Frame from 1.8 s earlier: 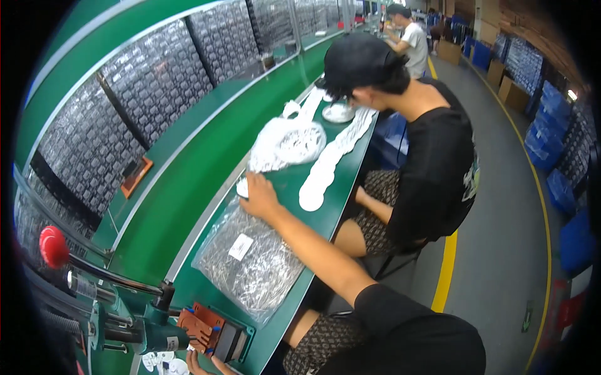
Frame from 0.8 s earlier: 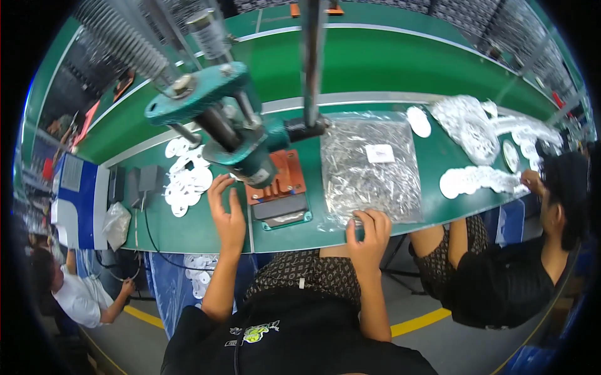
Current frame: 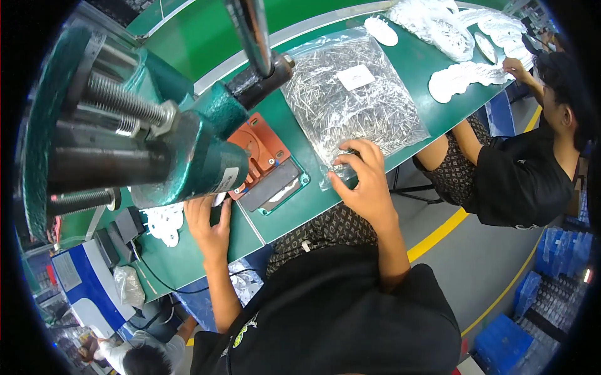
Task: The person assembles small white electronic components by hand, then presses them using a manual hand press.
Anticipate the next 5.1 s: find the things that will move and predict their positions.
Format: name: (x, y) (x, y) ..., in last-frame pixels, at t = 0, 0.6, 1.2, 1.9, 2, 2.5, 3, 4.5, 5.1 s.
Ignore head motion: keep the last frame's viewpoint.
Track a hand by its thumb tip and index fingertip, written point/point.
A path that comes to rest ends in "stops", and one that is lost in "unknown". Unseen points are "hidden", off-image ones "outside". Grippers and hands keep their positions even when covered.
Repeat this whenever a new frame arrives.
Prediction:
white plastic disc: (219, 198) (220, 191) (247, 218) (255, 229) (253, 229) (253, 237) (245, 146) (265, 169) (393, 105)
left hand: (226, 200)/(216, 193) (228, 201)/(216, 190) (263, 230)/(250, 215) (272, 238)/(260, 226) (270, 237)/(258, 225) (262, 254)/(255, 238) (257, 177)/(244, 155) (284, 185)/(256, 160) (223, 191)/(221, 179)
right hand: (335, 174)/(340, 165) (348, 175)/(351, 170) (313, 214)/(298, 205) (264, 232)/(259, 225) (263, 233)/(258, 225) (283, 234)/(279, 218) (283, 219)/(281, 216) (426, 237)/(432, 164) (370, 126)/(397, 102)

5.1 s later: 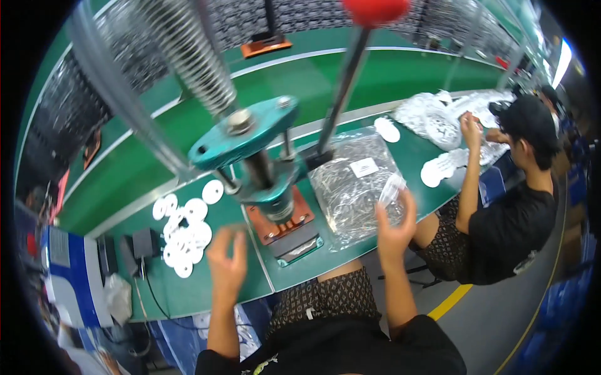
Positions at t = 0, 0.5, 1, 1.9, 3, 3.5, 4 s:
white plastic disc: (392, 189) (394, 133) stops
white plastic disc: (213, 191) hidden hidden hidden hidden (267, 258) (282, 264)
small metal pin: hidden hidden hidden hidden hidden (348, 241) (302, 255)
left hand: (248, 240)/(248, 230) (244, 213)/(239, 199) (228, 213)/(232, 199) (237, 215)/(234, 203) (225, 202)/(215, 192) (282, 264)/(263, 236) (298, 273)/(289, 246)
right hand: (373, 207)/(396, 188) (390, 140)/(400, 133) (392, 139)/(400, 131) (337, 235)/(348, 223) (343, 236)/(345, 229) (350, 250)/(347, 234) (310, 262)/(314, 253)

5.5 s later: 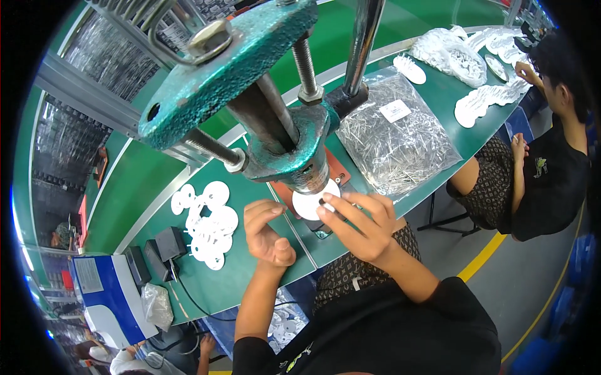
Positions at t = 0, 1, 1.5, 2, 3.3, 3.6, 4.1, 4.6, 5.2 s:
white plastic disc: (316, 199) (317, 173) (325, 161) (310, 172) (422, 72) (416, 75) stops
press lever with red knob: (363, 42) (381, 20) (429, 114) (378, 29) stops
left hand: (284, 244)/(272, 209) (330, 192)/(311, 164) (337, 186)/(316, 143) (317, 195)/(289, 170) (232, 204)/(221, 185) (222, 198)/(215, 184) (262, 183)/(260, 174) (256, 190)/(251, 176) (253, 205)/(249, 175)

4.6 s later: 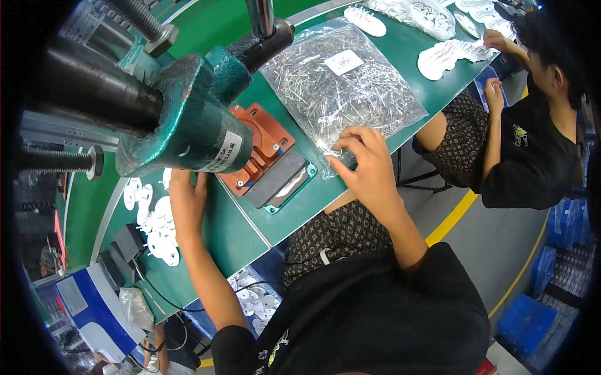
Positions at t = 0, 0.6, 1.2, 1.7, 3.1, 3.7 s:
white plastic disc: hidden (199, 173) (205, 170) (194, 161) (239, 167) (249, 165)
small metal pin: hidden hidden (344, 149) (327, 176) (238, 184) hidden
left hand: (202, 170)/(195, 156) (202, 186)/(193, 155) (218, 185)/(204, 163) (216, 184)/(197, 162) (254, 193)/(247, 167) (266, 175)/(245, 163)
right hand: (335, 159)/(343, 149) (338, 156)/(343, 150) (347, 147)/(348, 143) (336, 173)/(326, 166) (249, 197)/(241, 189) (304, 192)/(299, 181)

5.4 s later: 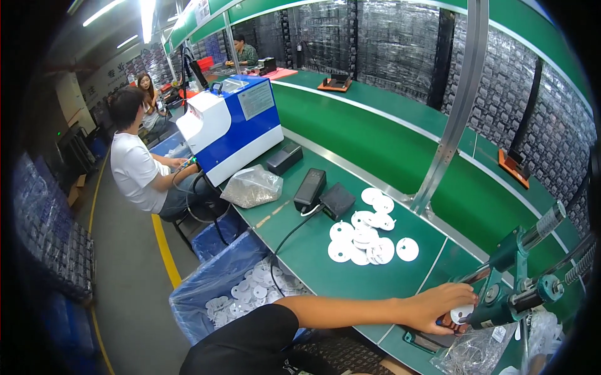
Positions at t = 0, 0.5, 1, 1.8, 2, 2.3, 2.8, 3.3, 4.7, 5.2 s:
white plastic disc: (462, 314) (465, 312) (462, 325) (481, 357) (535, 332) (518, 332) (517, 328) (519, 334) stops
white plastic disc: (407, 248) (407, 248) (407, 248) hidden hidden hidden hidden hidden (421, 272) (413, 271)
press lever with red knob: hidden hidden (558, 317) (531, 192) stops
left hand: (447, 330)/(472, 297) (452, 329)/(477, 298) (446, 337)/(471, 308) (421, 307)/(434, 287) (406, 246)/(415, 234) (394, 252)/(400, 247) (401, 253)/(406, 248) (412, 274)/(429, 263) (423, 255)/(420, 254) (416, 253)/(418, 253)

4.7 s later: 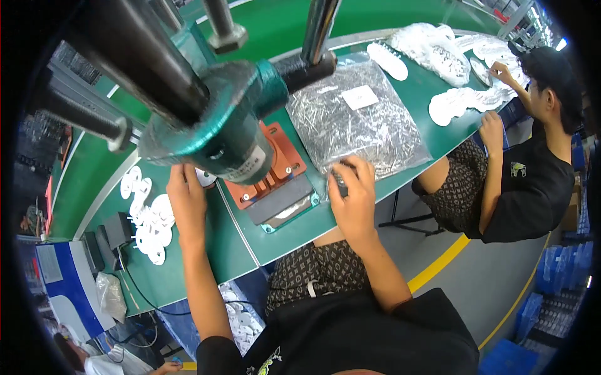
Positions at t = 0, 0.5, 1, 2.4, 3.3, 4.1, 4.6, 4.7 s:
left hand: (189, 165)/(190, 164) (188, 169)/(192, 164) (188, 165)/(190, 161) (206, 163)/(203, 148) (210, 164)/(200, 152) (207, 173)/(203, 165) stops
right hand: (330, 180)/(333, 168) (331, 181)/(338, 161) (327, 162)/(348, 114) (313, 112)/(333, 80) (310, 113)/(329, 82) (309, 112)/(329, 88) stops

